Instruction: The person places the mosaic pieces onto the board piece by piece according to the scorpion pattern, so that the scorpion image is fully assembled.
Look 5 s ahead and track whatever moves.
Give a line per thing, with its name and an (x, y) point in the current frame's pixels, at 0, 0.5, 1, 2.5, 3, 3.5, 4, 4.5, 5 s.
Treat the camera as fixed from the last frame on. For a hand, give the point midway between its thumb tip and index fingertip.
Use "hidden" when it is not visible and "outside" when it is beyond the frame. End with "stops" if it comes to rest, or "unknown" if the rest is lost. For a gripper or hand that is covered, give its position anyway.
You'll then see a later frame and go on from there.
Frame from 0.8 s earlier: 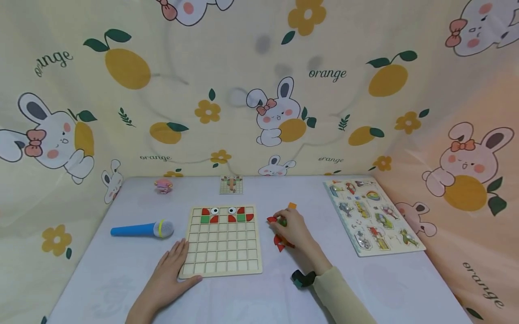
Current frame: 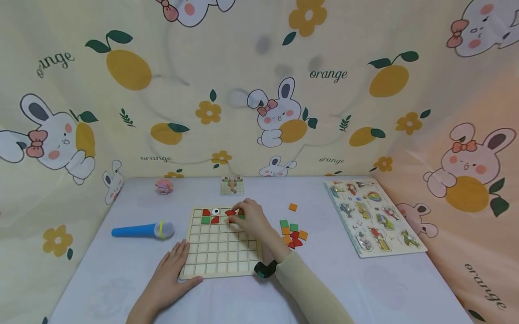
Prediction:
red quarter-circle mosaic piece: (231, 213) (208, 220) (201, 220) (197, 218) stops
right hand: (235, 215) (212, 221) (206, 221) (202, 221) stops

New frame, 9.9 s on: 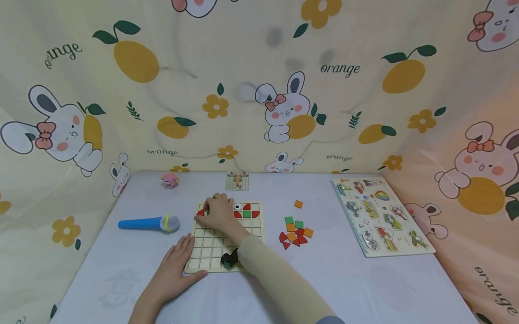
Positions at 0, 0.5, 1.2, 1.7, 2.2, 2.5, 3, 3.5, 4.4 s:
right hand: (205, 215) (208, 213) (206, 214) (207, 214) (221, 196) (254, 193) (295, 200) (307, 220) (306, 225)

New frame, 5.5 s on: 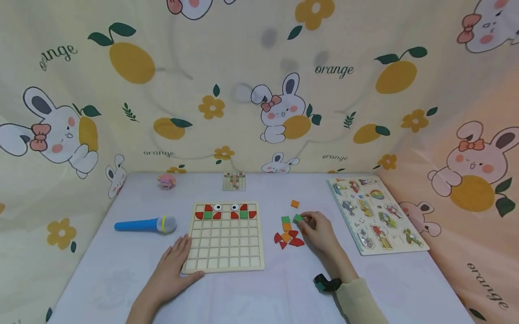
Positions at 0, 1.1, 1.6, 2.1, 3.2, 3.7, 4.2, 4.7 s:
green square mosaic piece: (298, 218) (228, 215) (218, 222) stops
right hand: (304, 219) (235, 216) (224, 223) (223, 224) (223, 223) (222, 222) (224, 220) (277, 224)

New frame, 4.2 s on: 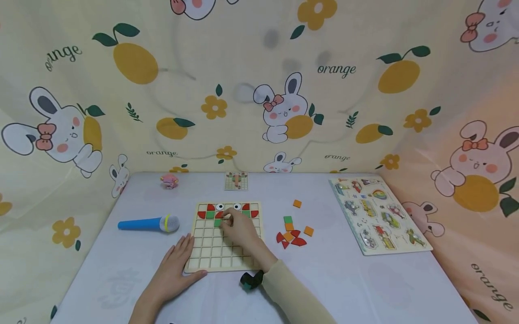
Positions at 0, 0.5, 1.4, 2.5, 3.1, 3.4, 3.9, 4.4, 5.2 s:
red quarter-circle mosaic piece: (300, 241) (300, 241) (300, 241) (299, 228) (263, 224) (244, 226) (223, 228) (218, 233) (219, 235)
right hand: (226, 219) (279, 223) (305, 244) (300, 228) (264, 227) (245, 227) (224, 230) stops

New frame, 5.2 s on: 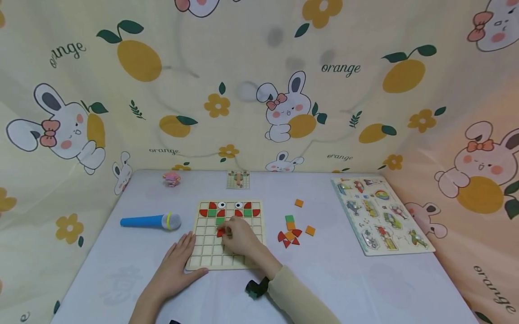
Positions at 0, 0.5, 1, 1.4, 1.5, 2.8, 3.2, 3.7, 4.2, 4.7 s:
right hand: (225, 232) (225, 233) (224, 229) (225, 229) (225, 229) (226, 222) (227, 220) (225, 230) (253, 214) (304, 211)

